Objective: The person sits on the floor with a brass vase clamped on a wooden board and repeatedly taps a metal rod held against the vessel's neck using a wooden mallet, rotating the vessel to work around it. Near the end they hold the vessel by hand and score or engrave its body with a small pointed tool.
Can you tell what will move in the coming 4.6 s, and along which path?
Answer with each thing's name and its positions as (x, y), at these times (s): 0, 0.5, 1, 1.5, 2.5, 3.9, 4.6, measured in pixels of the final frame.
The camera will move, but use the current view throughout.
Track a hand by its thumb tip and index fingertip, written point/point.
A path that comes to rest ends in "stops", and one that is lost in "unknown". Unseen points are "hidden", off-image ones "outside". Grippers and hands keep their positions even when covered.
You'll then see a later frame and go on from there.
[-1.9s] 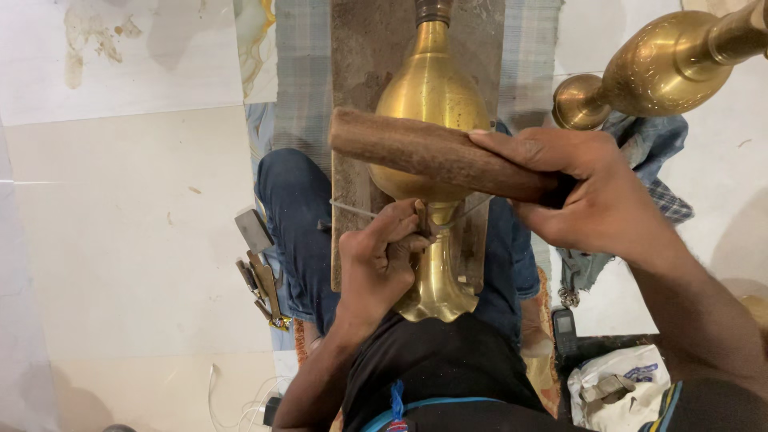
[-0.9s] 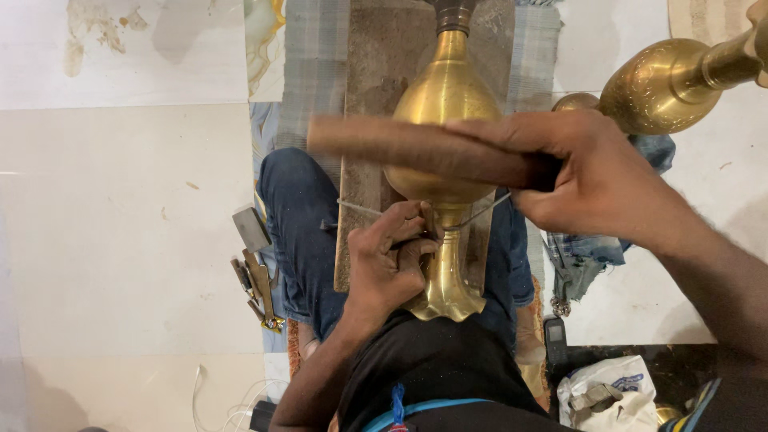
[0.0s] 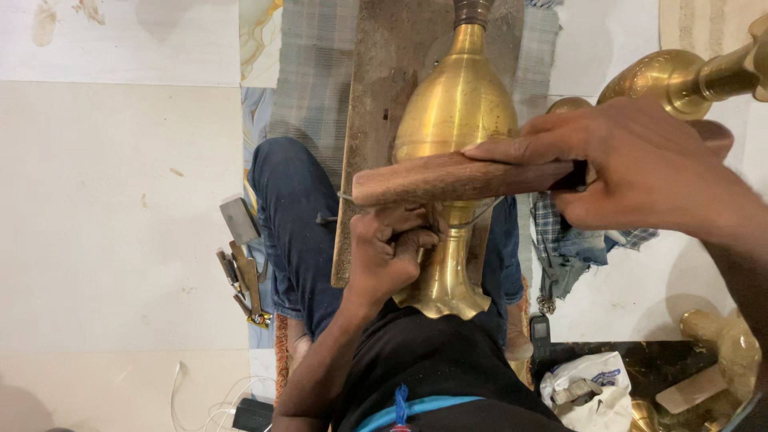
wooden mallet stick: (516, 172) (508, 166) (496, 160) (489, 151) (520, 312) (534, 249) (521, 240)
small metal chisel: (432, 221) (422, 215) (420, 214) (409, 208) (377, 219) (416, 219) (508, 224)
left hand: (422, 230)/(429, 200) (414, 230)/(427, 208) (409, 225)/(421, 206) (407, 225)/(413, 202) (393, 229)/(379, 208) (431, 242)/(421, 214) (468, 250)/(511, 205)
right hand: (557, 192)/(481, 129) (560, 183)/(493, 138) (552, 183)/(477, 141) (534, 168)/(473, 123) (468, 315)/(486, 307) (470, 280)/(482, 270) (526, 283)/(548, 243)

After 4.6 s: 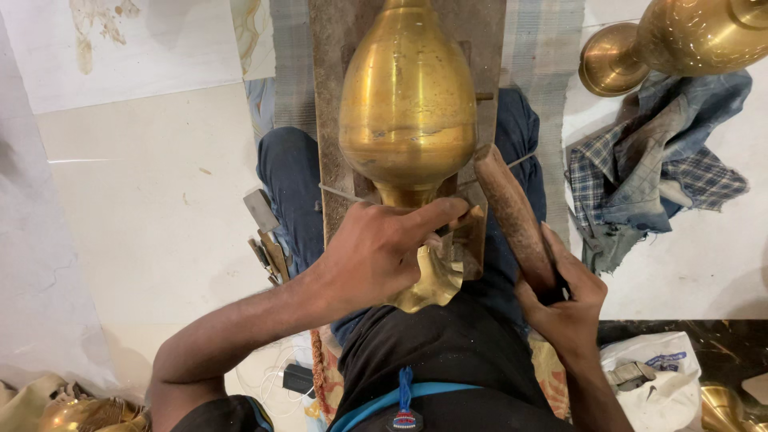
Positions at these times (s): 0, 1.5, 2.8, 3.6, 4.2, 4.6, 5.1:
wooden mallet stick: (518, 226) (531, 188) (487, 163) (430, 137) (436, 151) (414, 128) (402, 178)
small metal chisel: (462, 221) (449, 222) (421, 227) (400, 220) (397, 225) (382, 215) (382, 220)
left hand: (419, 253)/(462, 199) (405, 264)/(445, 203) (382, 261)/(417, 208) (375, 246)/(393, 207) (360, 256)/(391, 201) (362, 242)/(378, 198) (368, 230)/(376, 202)
right hand: (526, 276)/(550, 229) (556, 251)/(568, 185) (526, 229)/(514, 156) (507, 220)/(438, 152) (499, 231)/(457, 154) (491, 207)/(425, 149) (484, 207)/(418, 145)

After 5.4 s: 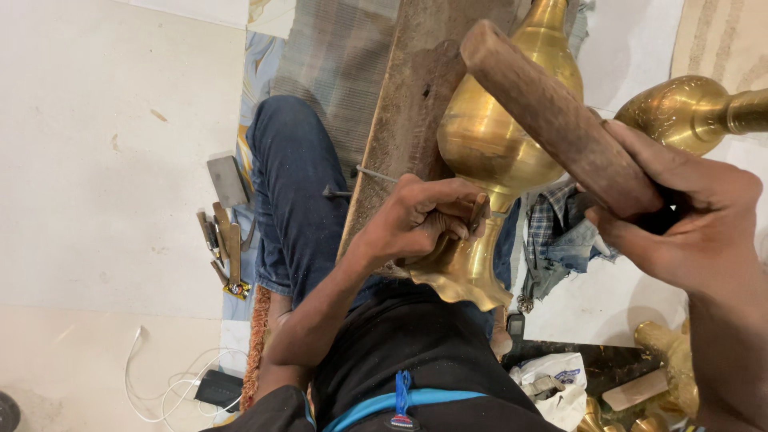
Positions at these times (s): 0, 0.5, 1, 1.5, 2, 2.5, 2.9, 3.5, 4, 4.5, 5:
wooden mallet stick: (570, 132) (532, 175) (535, 179) (545, 245) (587, 216) (576, 188) (574, 194) (602, 152) (594, 159) (583, 161) (581, 158)
small metal chisel: (476, 214) (469, 209) (455, 214) (540, 206) (547, 213) (539, 214) (532, 220) (534, 214) (529, 214) (504, 189) (523, 207)
left hand: (446, 220)/(485, 199) (445, 218)/(472, 196) (438, 210)/(458, 196) (514, 233)/(542, 187) (504, 244)/(554, 199) (506, 240)/(543, 201) (503, 241)/(541, 199) (506, 239)/(543, 194) (511, 252)/(532, 200) (502, 214)/(518, 177) (495, 231)/(528, 188)
right hand: (603, 217)/(607, 129) (606, 233)/(556, 161) (603, 213)/(562, 150) (516, 278)/(535, 247) (586, 266)/(626, 222) (630, 232)/(612, 179) (627, 235)/(600, 172) (635, 212)/(652, 138) (637, 219)/(648, 143) (607, 221)/(622, 150) (595, 219)/(619, 156)

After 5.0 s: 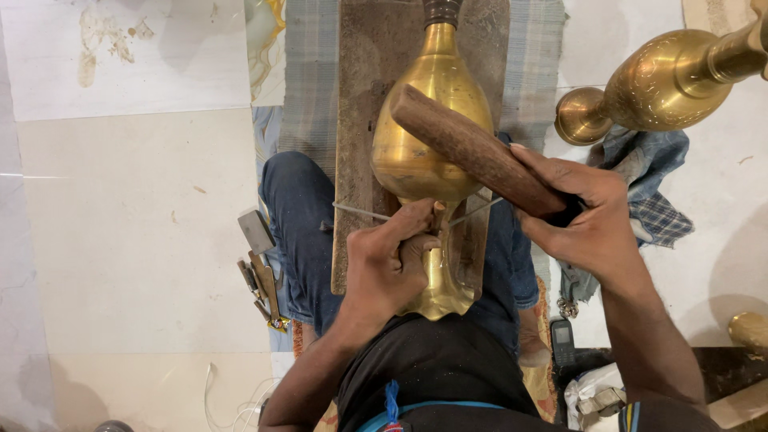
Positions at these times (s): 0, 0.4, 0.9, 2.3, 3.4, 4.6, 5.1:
wooden mallet stick: (488, 161) (474, 178) (464, 186) (440, 159) (452, 151) (445, 177) (419, 130)
small metal chisel: (437, 218) (434, 218) (433, 223) (412, 218) (434, 219) (399, 212) (401, 214)
left hand: (420, 244)/(433, 201) (417, 244)/(427, 200) (418, 249)/(427, 209) (400, 234)/(405, 206) (413, 241)/(425, 201) (400, 227)/(401, 193) (399, 227)/(405, 209)
right hand: (523, 215)/(519, 153) (549, 207)/(494, 159) (545, 203)/(494, 162) (513, 189)/(469, 151) (515, 194)/(483, 128) (517, 221)/(479, 159) (498, 177)/(439, 107)

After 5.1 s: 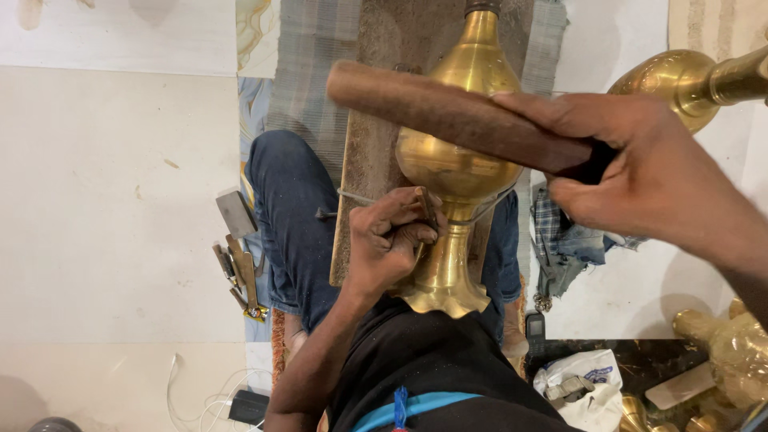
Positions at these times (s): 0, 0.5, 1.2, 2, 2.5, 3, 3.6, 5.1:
wooden mallet stick: (480, 125) (489, 165) (460, 156) (463, 118) (499, 146) (495, 146) (468, 109) (479, 112)
small metal chisel: (428, 209) (423, 213) (419, 205) (418, 205) (414, 211) (411, 208) stops
left hand: (423, 221)/(434, 204) (418, 229)/(426, 207) (418, 221)/(426, 199) (415, 220)/(422, 195) (406, 225)/(413, 205) (406, 220)/(411, 200) (412, 218)/(420, 197) (410, 223)/(413, 200)
right hand: (558, 181)/(509, 104) (553, 188)/(476, 133) (525, 201)/(471, 138) (528, 177)/(484, 110) (567, 168)/(464, 121) (572, 171)/(510, 107) (554, 155)/(501, 93) (553, 148)/(487, 72)

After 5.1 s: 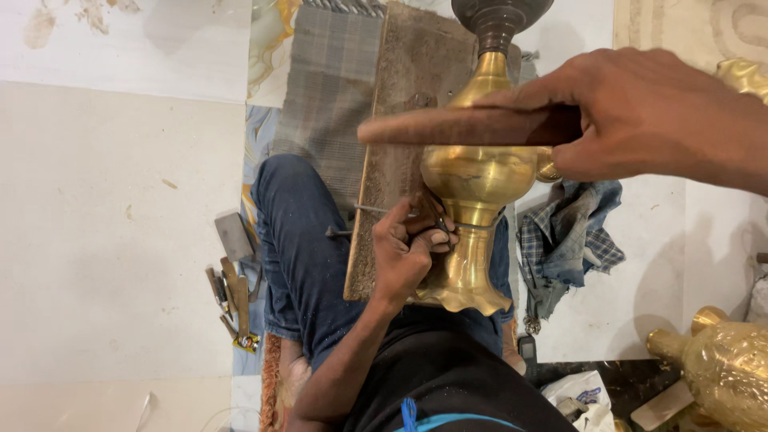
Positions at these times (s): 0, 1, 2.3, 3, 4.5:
wooden mallet stick: (510, 126) (443, 302) (599, 236) (589, 254) (554, 220)
small metal chisel: (434, 214) (414, 218) (509, 221) (529, 239) (507, 225)
smooth brass vase with dark base: (480, 146) (490, 146) (503, 145) stops
left hand: (434, 231)/(439, 209) (430, 226)/(414, 206) (495, 242)/(524, 205) (477, 250)/(533, 228) (479, 254)/(507, 220)
right hand: (577, 153)/(514, 96) (491, 323)/(506, 289) (575, 269)/(566, 228) (564, 294)/(588, 253) (588, 264)/(579, 212)

